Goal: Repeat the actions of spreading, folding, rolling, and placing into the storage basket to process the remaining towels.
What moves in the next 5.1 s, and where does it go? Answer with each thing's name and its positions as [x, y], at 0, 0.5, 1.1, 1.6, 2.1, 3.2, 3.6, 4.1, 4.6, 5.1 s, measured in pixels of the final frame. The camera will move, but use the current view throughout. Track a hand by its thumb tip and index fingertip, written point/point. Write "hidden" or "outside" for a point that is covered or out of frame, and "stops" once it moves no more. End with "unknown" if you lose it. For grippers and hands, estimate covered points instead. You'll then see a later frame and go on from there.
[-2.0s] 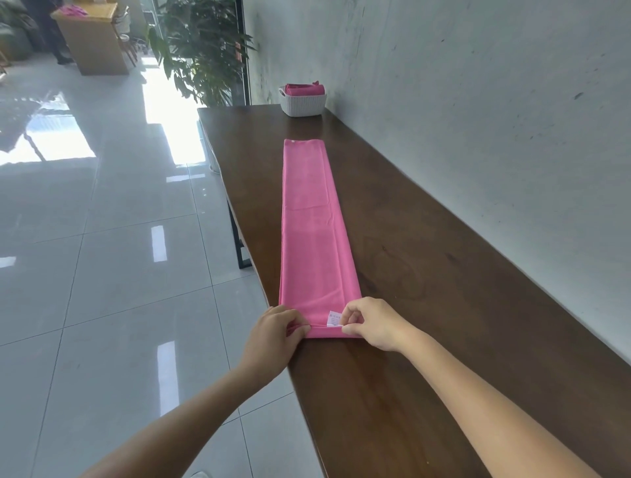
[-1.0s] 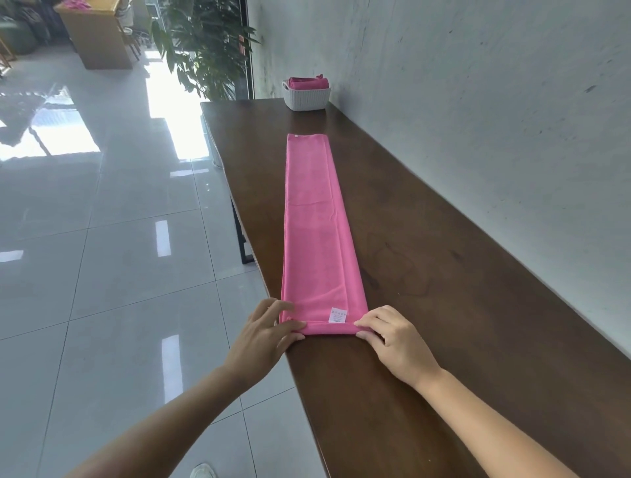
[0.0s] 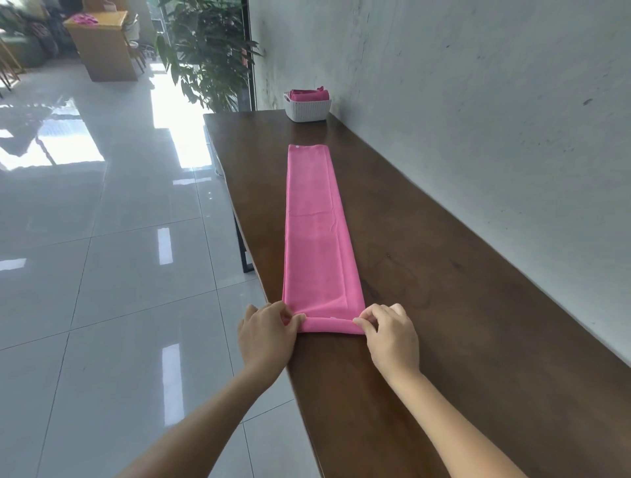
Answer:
pink towel: [318, 247] [319, 248] [317, 243] [318, 243] [317, 241] [313, 226] [308, 220] [306, 215] [306, 219] [300, 219]
left hand: [301, 310]/[291, 318] [292, 323]/[294, 326] [302, 318]/[298, 318] [301, 310]/[295, 314] [300, 314]/[298, 309] [300, 286]/[298, 285] [298, 269]/[292, 275] [299, 285]/[291, 272] [298, 270]/[289, 275] [285, 261]/[271, 267]
right hand: [357, 322]/[365, 326] [358, 335]/[360, 325] [360, 308]/[364, 309] [358, 298]/[364, 303] [353, 326]/[357, 310] [353, 286]/[358, 291] [349, 280]/[352, 282] [349, 266]/[353, 279] [347, 264]/[364, 285] [325, 278]/[335, 273]

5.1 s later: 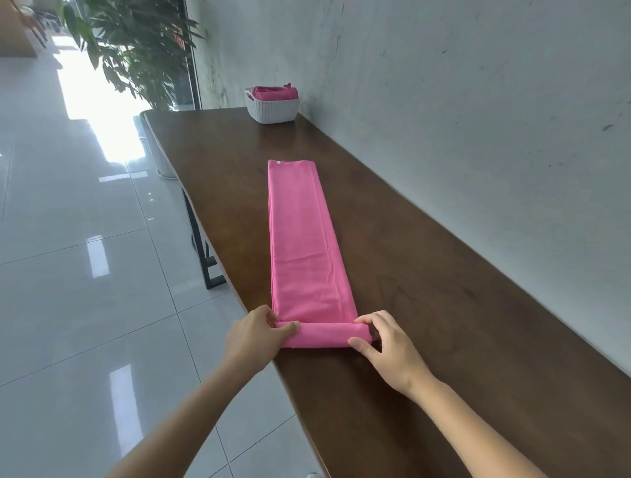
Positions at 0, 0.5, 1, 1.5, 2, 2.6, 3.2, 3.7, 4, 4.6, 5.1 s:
pink towel: [308, 263] [302, 258] [301, 256] [301, 253] [301, 262] [301, 257] [300, 258] [299, 270] stops
left hand: [296, 319]/[277, 326] [289, 323]/[283, 314] [281, 302]/[268, 311] [288, 321]/[277, 300] [279, 306]/[266, 324] [280, 306]/[273, 298] [283, 306]/[275, 304] [278, 312]/[275, 308] [279, 323]/[270, 304] [274, 308]/[268, 319] [277, 316]/[268, 302]
right hand: [350, 338]/[356, 325] [340, 306]/[351, 320] [342, 312]/[345, 299] [336, 318]/[340, 296] [345, 311]/[343, 318] [341, 289]/[347, 314] [338, 311]/[340, 294] [340, 310]/[347, 314] [337, 301]/[344, 315] [340, 304]/[345, 319] [337, 292]/[344, 320]

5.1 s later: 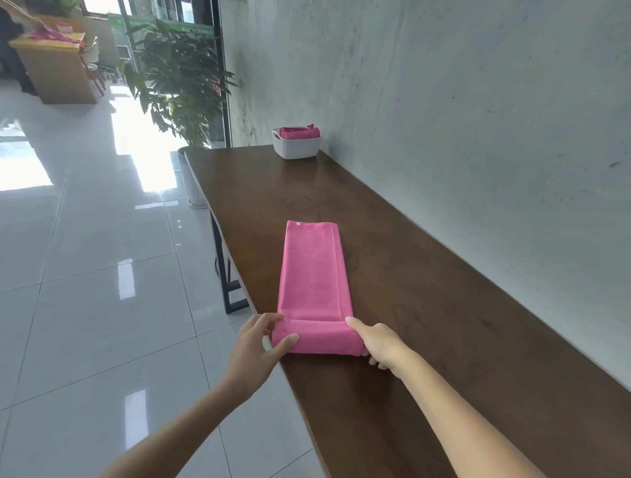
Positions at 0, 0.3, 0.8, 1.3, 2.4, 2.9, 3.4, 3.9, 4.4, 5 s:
pink towel: [315, 293] [314, 291] [317, 300] [317, 294] [320, 298] [321, 312] [322, 317] [320, 314] [318, 324] [318, 329]
left hand: [294, 336]/[286, 323] [295, 325]/[287, 327] [297, 321]/[280, 343] [299, 336]/[288, 317] [298, 322]/[289, 313] [294, 324]/[282, 335] [298, 319]/[275, 345] [291, 325]/[290, 324] [294, 315]/[275, 344] [283, 315]/[288, 322]
right hand: [351, 316]/[359, 345] [352, 309]/[359, 320] [359, 327]/[356, 329] [356, 311]/[357, 318] [353, 305]/[361, 324] [354, 317]/[357, 330] [359, 335]/[360, 323] [355, 319]/[356, 325] [358, 317]/[358, 330] [352, 327]/[353, 329]

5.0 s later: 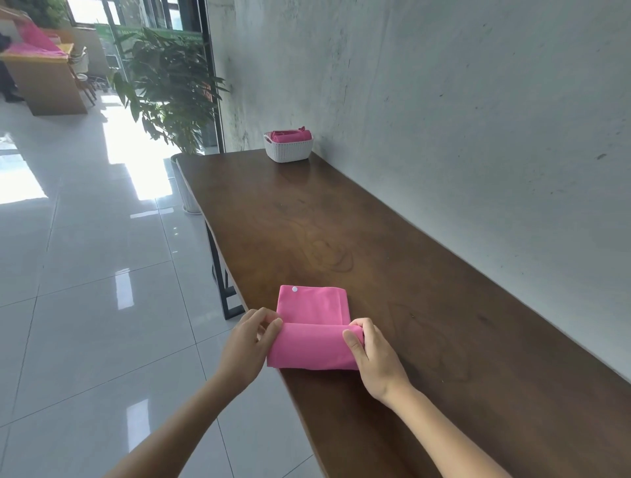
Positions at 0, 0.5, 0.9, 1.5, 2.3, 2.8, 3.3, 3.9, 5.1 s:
pink towel: [314, 332] [314, 338] [313, 339] [314, 344] [313, 344] [322, 338] [330, 341] [322, 331] [310, 351]
left hand: [278, 320]/[283, 326] [282, 329]/[280, 335] [285, 316]/[269, 346] [296, 340]/[290, 323] [294, 316]/[286, 339] [335, 352]/[318, 311] [350, 366]/[327, 312] [352, 336]/[328, 296] [325, 304]/[309, 301]
right hand: [347, 329]/[349, 330] [345, 321]/[355, 344] [347, 331]/[351, 322] [345, 316]/[355, 344] [350, 322]/[348, 325] [347, 304]/[353, 336] [373, 286]/[356, 339] [392, 277]/[350, 316] [367, 332]/[351, 329]

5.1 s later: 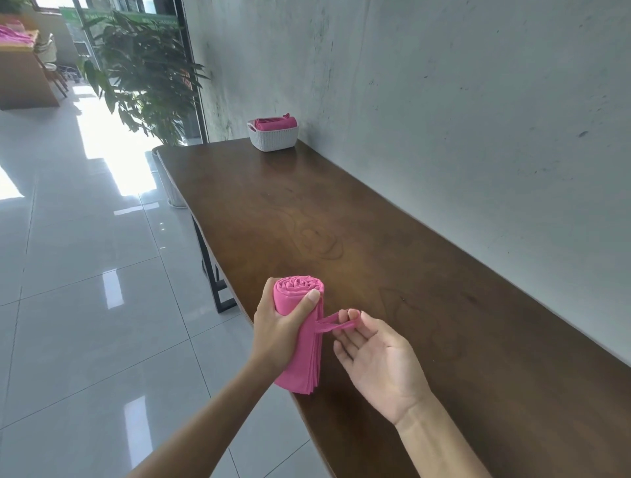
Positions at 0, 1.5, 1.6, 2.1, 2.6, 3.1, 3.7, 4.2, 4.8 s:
pink towel: [303, 338] [276, 355] [270, 346] [242, 301] [221, 243] [192, 226] [143, 201] [127, 185] [182, 146]
left hand: [316, 291]/[300, 289] [273, 294]/[295, 304] [276, 312]/[287, 289] [253, 321]/[261, 272] [218, 258]/[225, 227] [185, 233]/[193, 218] [131, 207]/[146, 190] [123, 194]/[127, 182] [182, 148]/[180, 148]
right hand: [358, 316]/[343, 314] [288, 308]/[304, 299] [288, 300]/[303, 292] [256, 257]/[254, 282] [236, 224]/[240, 227] [217, 194]/[216, 208] [174, 185]/[159, 189] [150, 154]/[152, 163] [214, 147]/[217, 149]

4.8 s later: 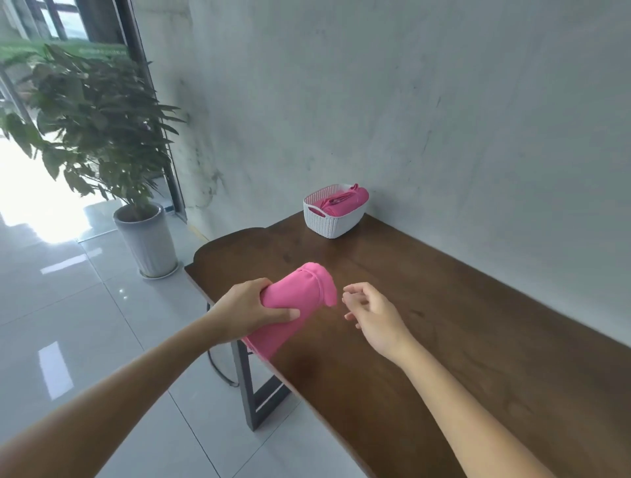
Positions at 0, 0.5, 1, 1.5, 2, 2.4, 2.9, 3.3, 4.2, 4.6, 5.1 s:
pink towel: [289, 302] [304, 255] [296, 194] [326, 186] [328, 191] [324, 189] [324, 189] hidden hidden hidden hidden
left hand: [299, 312]/[280, 302] [309, 256]/[296, 255] [301, 194]/[291, 201] [334, 172]/[324, 186] [329, 172]/[319, 186] [332, 200]/[336, 202] [373, 315]/[374, 315] [458, 452]/[467, 452] outside outside unknown
right hand: [346, 294]/[344, 293] [355, 264]/[350, 264] [339, 236]/[334, 235] [337, 231]/[333, 230] [339, 254]/[335, 252] [349, 283]/[346, 281] [407, 365]/[402, 361] outside unknown

